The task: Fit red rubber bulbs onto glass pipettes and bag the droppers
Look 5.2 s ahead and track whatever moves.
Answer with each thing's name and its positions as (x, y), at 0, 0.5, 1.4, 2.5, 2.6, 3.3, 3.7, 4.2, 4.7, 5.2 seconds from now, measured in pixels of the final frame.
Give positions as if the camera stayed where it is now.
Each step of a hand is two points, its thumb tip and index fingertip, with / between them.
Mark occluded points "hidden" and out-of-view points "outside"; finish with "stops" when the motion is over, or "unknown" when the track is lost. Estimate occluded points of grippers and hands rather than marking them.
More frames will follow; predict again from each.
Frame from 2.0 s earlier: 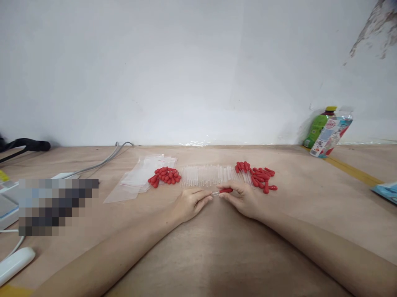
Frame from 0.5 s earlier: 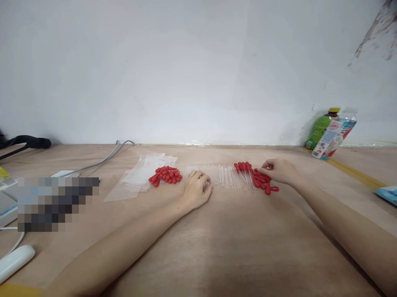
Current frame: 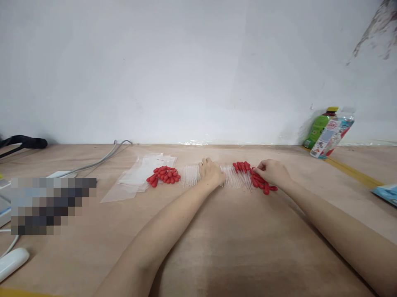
red rubber bulb: (261, 168) (262, 167) (225, 190) (222, 196) (222, 196) (222, 197) (224, 191) (251, 154) (237, 165) (235, 167)
clear glass pipette: hidden (209, 174) (204, 191) (206, 194) (206, 194) (207, 196) (209, 195) (247, 169) (240, 178) (240, 179)
left hand: (223, 172)/(217, 171) (214, 169)/(211, 170) (202, 193)/(207, 190) (203, 197)/(210, 194) (203, 196)/(210, 194) (207, 199)/(211, 196) (207, 200)/(210, 190) (206, 196)/(208, 189) (205, 196)/(207, 195) (205, 187)/(204, 185)
right hand: (256, 169)/(259, 171) (258, 167)/(261, 170) (224, 194)/(220, 189) (221, 198)/(217, 197) (221, 197)/(217, 197) (219, 199)/(216, 198) (221, 193)/(220, 187) (248, 157)/(247, 155) (235, 163)/(236, 160) (256, 161)/(256, 161)

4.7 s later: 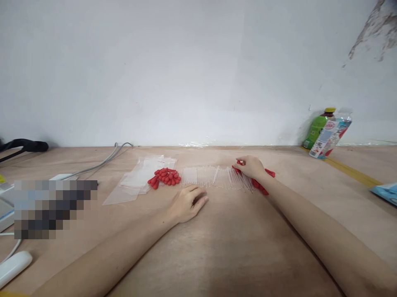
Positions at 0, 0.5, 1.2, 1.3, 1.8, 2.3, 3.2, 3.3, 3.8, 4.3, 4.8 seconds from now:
red rubber bulb: hidden hidden (261, 168) (259, 167) (258, 165) (231, 182) (222, 194) (223, 194) (223, 196) (223, 195) (225, 192)
clear glass pipette: hidden hidden hidden (210, 174) (206, 176) (205, 188) (206, 193) stops
left hand: (206, 198)/(208, 196) (206, 189)/(205, 187) (216, 172)/(210, 172) (216, 172)/(211, 172) (204, 177)/(204, 179) (195, 191)/(205, 188) (199, 196)/(209, 192) (199, 196)/(210, 193) (200, 197)/(211, 194) stops
right hand: (235, 164)/(236, 161) (255, 162)/(256, 162) (254, 169)/(259, 173) (253, 169)/(258, 173) (256, 165)/(259, 169) (228, 186)/(226, 182) (221, 197)/(218, 196) (221, 197)/(217, 197) (221, 199)/(218, 199) (222, 198)/(218, 197) (223, 194)/(219, 194)

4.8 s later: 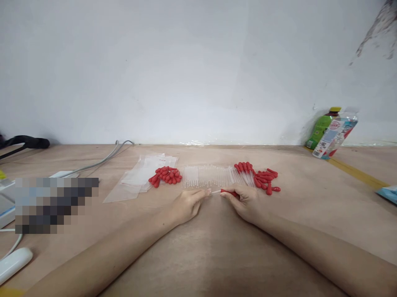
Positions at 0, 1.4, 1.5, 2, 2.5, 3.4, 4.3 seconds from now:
red rubber bulb: (227, 191) (225, 198) (224, 197) (236, 175) (213, 158) (206, 165) (206, 165)
clear glass pipette: (210, 193) (209, 198) (209, 198) (219, 186) (212, 173) (209, 177) (209, 177)
left hand: (203, 198)/(213, 193) (207, 200)/(210, 198) (207, 200)/(211, 198) (210, 201)/(212, 189) (200, 191)/(199, 180) (200, 171)/(195, 169) (198, 171)/(196, 173)
right hand: (225, 194)/(221, 193) (220, 200)/(218, 200) (220, 200)/(218, 200) (229, 176)/(228, 169) (210, 160)/(212, 158) (273, 170)/(271, 170) (269, 171)/(267, 173)

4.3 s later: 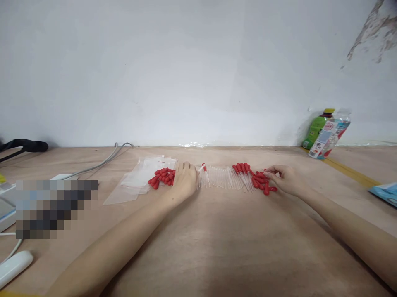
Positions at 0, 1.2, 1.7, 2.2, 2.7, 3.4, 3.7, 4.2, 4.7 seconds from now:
red rubber bulb: (268, 172) (218, 191) (219, 192) (220, 193) (222, 192) (219, 194) (225, 169) (218, 158) (212, 161)
clear glass pipette: (199, 172) (203, 190) (204, 192) (204, 192) (206, 194) (205, 195) (218, 183) (217, 173) (211, 175)
left hand: (197, 173)/(195, 175) (198, 192)/(207, 188) (197, 195)/(209, 192) (202, 196)/(211, 192) (203, 196)/(205, 193) (206, 197)/(208, 194) (204, 190)/(205, 185) (205, 179)/(207, 177) (204, 182)/(204, 179)
right hand: (267, 172)/(265, 174) (217, 194)/(212, 192) (219, 193)/(213, 193) (218, 194)/(214, 195) (220, 195)/(216, 195) (216, 196)/(213, 196) (222, 174)/(222, 168) (214, 161)/(216, 160) (208, 165)/(210, 164)

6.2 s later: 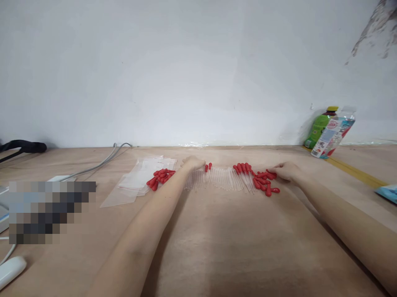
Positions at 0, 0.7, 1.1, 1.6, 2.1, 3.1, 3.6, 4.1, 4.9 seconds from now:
red rubber bulb: (271, 171) (228, 178) (220, 192) (221, 195) (221, 200) (222, 196) (222, 198) (220, 184) (210, 174)
clear glass pipette: (197, 172) (201, 188) (205, 193) (206, 195) (206, 197) (207, 197) (206, 199) (205, 188) hidden
left hand: (206, 163)/(202, 164) (199, 192)/(205, 190) (202, 195)/(209, 192) (202, 199)/(213, 194) (202, 201)/(214, 195) (204, 200)/(208, 197) (204, 201)/(210, 198) (202, 191)/(205, 187) (207, 175)/(206, 179)
right hand: (267, 170)/(272, 174) (229, 181)/(225, 177) (221, 194)/(215, 193) (219, 198)/(213, 196) (219, 201)/(215, 200) (219, 200)/(217, 200) (218, 202)/(216, 201) (227, 193)/(224, 180) (269, 178)/(268, 172)

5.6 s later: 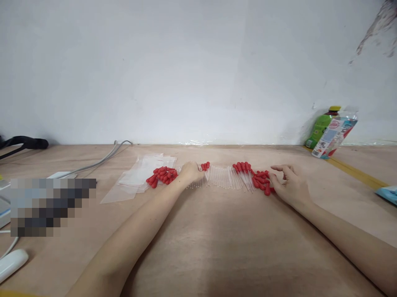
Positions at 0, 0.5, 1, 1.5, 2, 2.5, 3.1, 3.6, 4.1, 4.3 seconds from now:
red rubber bulb: (270, 174) (270, 174) (266, 172) (262, 163) (224, 188) (222, 193) (223, 194) (224, 197) stops
clear glass pipette: hidden hidden (197, 169) (204, 183) (206, 191) (207, 192) (207, 193) stops
left hand: (200, 174)/(199, 177) (206, 178)/(204, 174) (201, 173)/(196, 179) (197, 187)/(203, 183) (200, 193)/(204, 193) (200, 194)/(206, 192) (200, 196)/(209, 193) (198, 198)/(211, 194) stops
right hand: (272, 174)/(272, 168) (273, 173)/(274, 173) (263, 170)/(259, 171) (265, 164)/(257, 160) (226, 191)/(225, 186) (221, 198)/(217, 190) (222, 197)/(217, 196) (221, 199)/(216, 198) (219, 198)/(216, 198) (218, 199)/(215, 200)

